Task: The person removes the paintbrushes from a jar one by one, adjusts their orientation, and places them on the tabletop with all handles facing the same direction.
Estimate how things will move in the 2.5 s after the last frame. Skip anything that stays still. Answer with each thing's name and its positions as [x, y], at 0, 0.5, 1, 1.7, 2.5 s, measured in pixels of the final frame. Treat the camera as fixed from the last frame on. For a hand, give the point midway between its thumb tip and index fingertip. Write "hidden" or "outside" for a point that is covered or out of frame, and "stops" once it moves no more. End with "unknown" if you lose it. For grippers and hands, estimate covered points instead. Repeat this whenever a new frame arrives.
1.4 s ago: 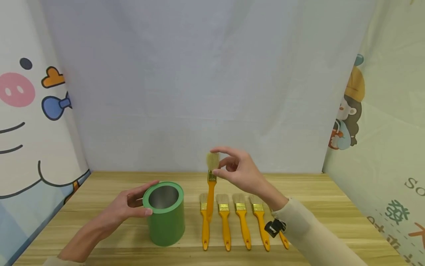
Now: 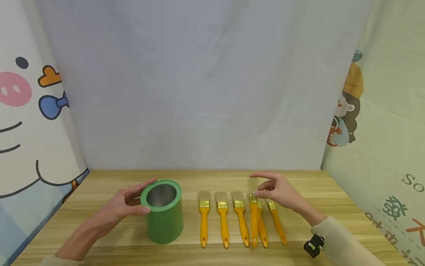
small paintbrush with yellow handle: [254, 212] [279, 215] [292, 218] stops
right hand: [247, 182] [269, 185] [280, 190] [277, 192] [277, 193]

